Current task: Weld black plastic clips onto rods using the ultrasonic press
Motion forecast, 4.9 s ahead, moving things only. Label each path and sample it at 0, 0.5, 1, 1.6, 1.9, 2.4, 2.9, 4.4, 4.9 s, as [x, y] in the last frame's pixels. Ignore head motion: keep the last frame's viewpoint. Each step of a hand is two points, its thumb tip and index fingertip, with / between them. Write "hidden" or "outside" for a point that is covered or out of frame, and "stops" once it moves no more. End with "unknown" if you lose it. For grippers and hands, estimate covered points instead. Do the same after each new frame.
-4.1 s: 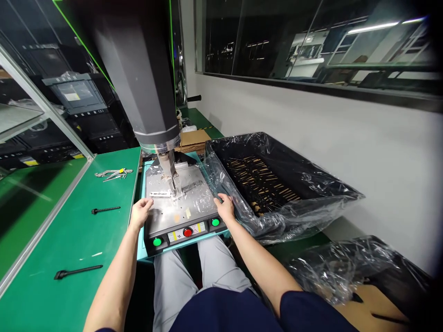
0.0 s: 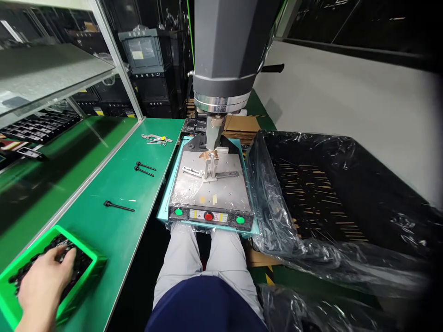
black plastic rod: hidden hidden hidden [194, 224] [198, 226] [199, 233] [203, 219] [214, 163] [214, 163]
black plastic clip: hidden hidden [105, 220] [181, 216] [187, 221] [188, 227] [195, 211] [213, 153] [216, 153]

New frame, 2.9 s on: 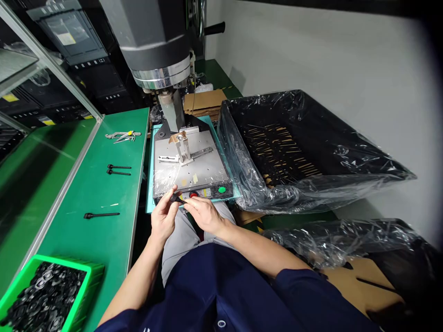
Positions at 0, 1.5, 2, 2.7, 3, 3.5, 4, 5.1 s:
clear plastic film sheet: [190, 182] [190, 182] [190, 182] [190, 182] [190, 182] [190, 182] [187, 185] [186, 150]
black plastic rod: [186, 201] [185, 146] [185, 146] [183, 145] stops
black plastic clip: [174, 196] [180, 137] [182, 136] [180, 135] stops
left hand: [177, 204]/[174, 190] [179, 141]/[178, 137] [181, 141]/[182, 138] [179, 136]/[177, 137] [179, 138]/[177, 137] [148, 183]/[144, 180] [160, 179]/[154, 178] [160, 133]/[155, 133]
right hand: [186, 205]/[183, 208] [216, 207]/[212, 198] [215, 210]/[211, 202] [215, 212]/[210, 204] [214, 211]/[209, 203] [225, 196]/[223, 191] [204, 158]/[203, 150] [218, 123]/[218, 128]

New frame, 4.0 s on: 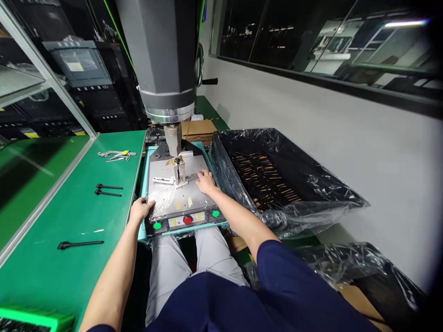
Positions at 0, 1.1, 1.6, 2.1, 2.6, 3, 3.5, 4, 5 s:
clear plastic film sheet: [181, 207] [183, 173] [183, 171] [184, 172] [186, 171] [185, 171] [185, 170] [185, 176] [185, 176]
left hand: [153, 201]/[147, 200] [160, 156]/[154, 155] [160, 152]/[153, 156] [162, 147]/[157, 153] [170, 150]/[165, 151] stops
right hand: [198, 181]/[198, 173] [214, 151]/[212, 154] [209, 154]/[208, 157] [208, 154]/[208, 156] [216, 155]/[216, 157] [214, 156]/[212, 158] [212, 153]/[211, 155] [224, 208]/[219, 206] [216, 214]/[224, 203]

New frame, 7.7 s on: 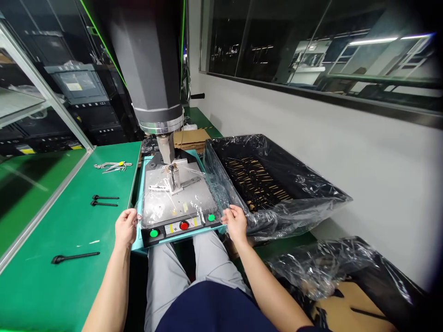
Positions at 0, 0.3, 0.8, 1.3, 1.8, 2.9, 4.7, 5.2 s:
clear plastic film sheet: [181, 202] [180, 224] [183, 223] [177, 218] stops
black plastic rod: [172, 177] [172, 177] [172, 177] [172, 175] [173, 174] [133, 229] [76, 259] [76, 259]
black plastic clip: [171, 168] [171, 168] [171, 168] [171, 167] hidden [121, 222] [56, 264] [56, 264]
left hand: [137, 210]/[135, 211] [135, 238]/[133, 240] [140, 252]/[137, 251] [142, 263]/[134, 257] [150, 253]/[148, 248] [139, 234]/[142, 233] unknown
right hand: [227, 207]/[230, 207] [226, 219]/[230, 219] [227, 231]/[227, 226] [175, 171]/[174, 164] [170, 169]/[169, 167] [156, 220]/[157, 203] [242, 201]/[242, 202] unknown

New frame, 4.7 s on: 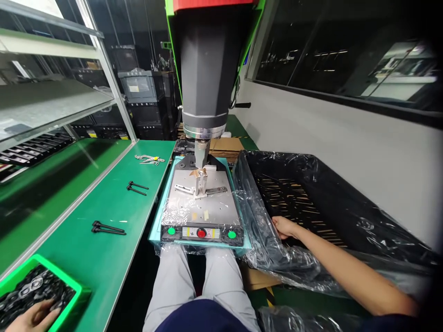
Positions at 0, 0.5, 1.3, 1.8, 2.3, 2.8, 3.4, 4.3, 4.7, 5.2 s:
black plastic rod: hidden hidden [213, 229] [193, 233] [193, 235] [199, 220] [199, 182] stops
black plastic clip: hidden hidden [164, 219] [180, 228] [181, 228] [192, 210] [197, 172] stops

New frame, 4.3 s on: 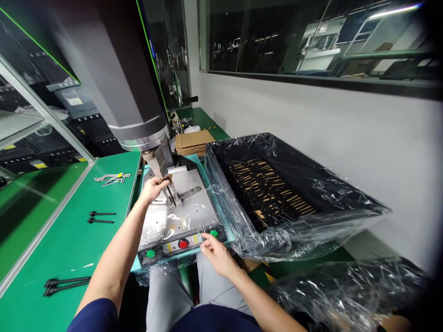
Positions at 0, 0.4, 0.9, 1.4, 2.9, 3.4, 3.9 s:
clear plastic film sheet: [176, 238] [176, 238] [176, 238] [176, 238] [165, 201] [171, 195] [172, 193]
left hand: [169, 181]/[166, 186] [166, 182]/[166, 182] [166, 181]/[166, 182] [164, 183]/[164, 183] [135, 196]/[132, 193] [144, 173]/[140, 172] [148, 171]/[144, 172]
right hand: [203, 248]/[200, 236] [205, 251]/[201, 240] [203, 254]/[199, 243] [203, 257]/[199, 249] [194, 185]/[193, 186] [195, 170]/[196, 171] [195, 172]/[194, 173]

